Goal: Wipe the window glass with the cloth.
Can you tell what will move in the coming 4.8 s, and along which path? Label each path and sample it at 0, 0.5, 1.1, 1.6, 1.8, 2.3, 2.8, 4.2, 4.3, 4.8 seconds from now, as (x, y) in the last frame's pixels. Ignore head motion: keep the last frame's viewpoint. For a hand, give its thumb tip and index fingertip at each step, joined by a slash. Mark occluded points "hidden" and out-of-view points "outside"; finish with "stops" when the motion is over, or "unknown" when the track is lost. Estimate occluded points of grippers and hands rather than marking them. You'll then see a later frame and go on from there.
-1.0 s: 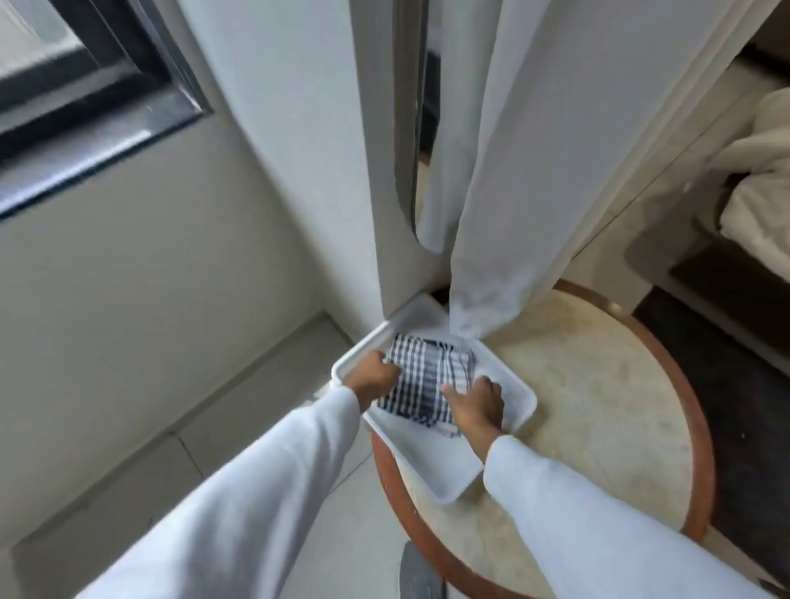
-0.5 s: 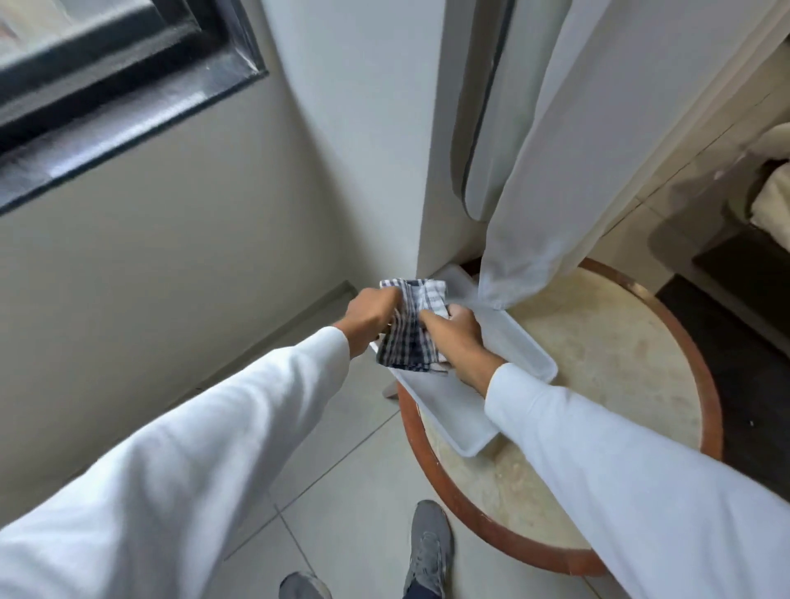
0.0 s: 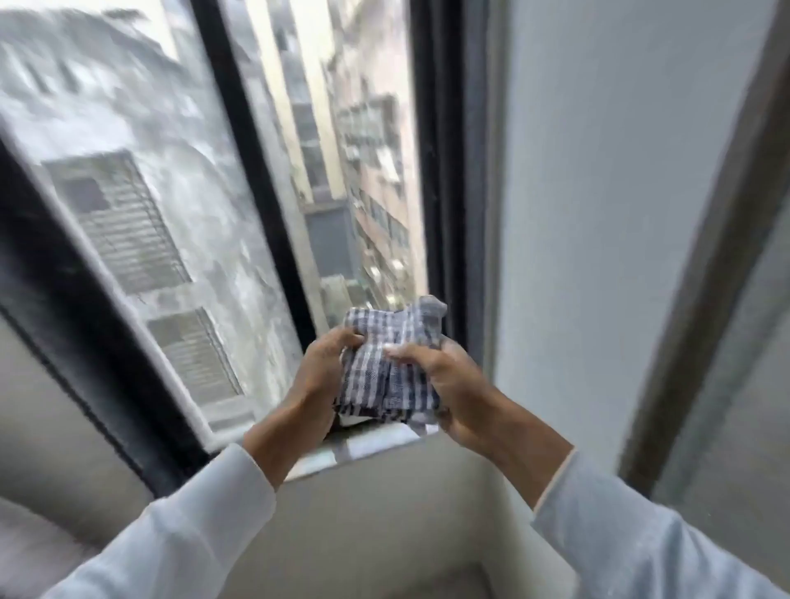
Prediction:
black and white checkered cloth: (390, 363) (180, 139) (194, 103) (168, 207) (130, 87) (176, 174) (145, 200) (309, 74) (336, 43) (360, 50)
left hand: (362, 344)/(382, 341) outside (19, 128)/outside (13, 135)/outside (11, 139)/outside (11, 137)/outside (10, 140)/outside (272, 146)/(239, 77) stops
right hand: (388, 356)/(383, 351) (195, 162)/(172, 129) (177, 154)/(180, 105) (178, 234)/(138, 196) (125, 133)/(105, 82) (172, 202)/(152, 160) (159, 219)/(118, 198) (281, 107)/(285, 66) (309, 61)/(325, 27) (345, 62)/(353, 42)

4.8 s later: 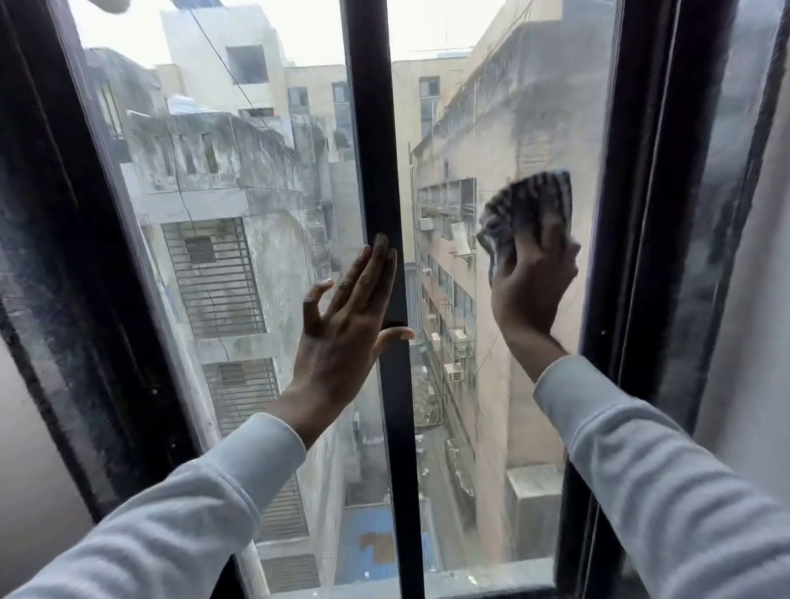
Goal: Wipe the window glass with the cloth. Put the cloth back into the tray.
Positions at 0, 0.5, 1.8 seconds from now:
black and white checkered cloth: (526, 217) (511, 303) outside
left hand: (405, 322)/(382, 251) (404, 322)/(380, 252) outside
right hand: (506, 232)/(515, 206) (497, 329)/(500, 298) outside

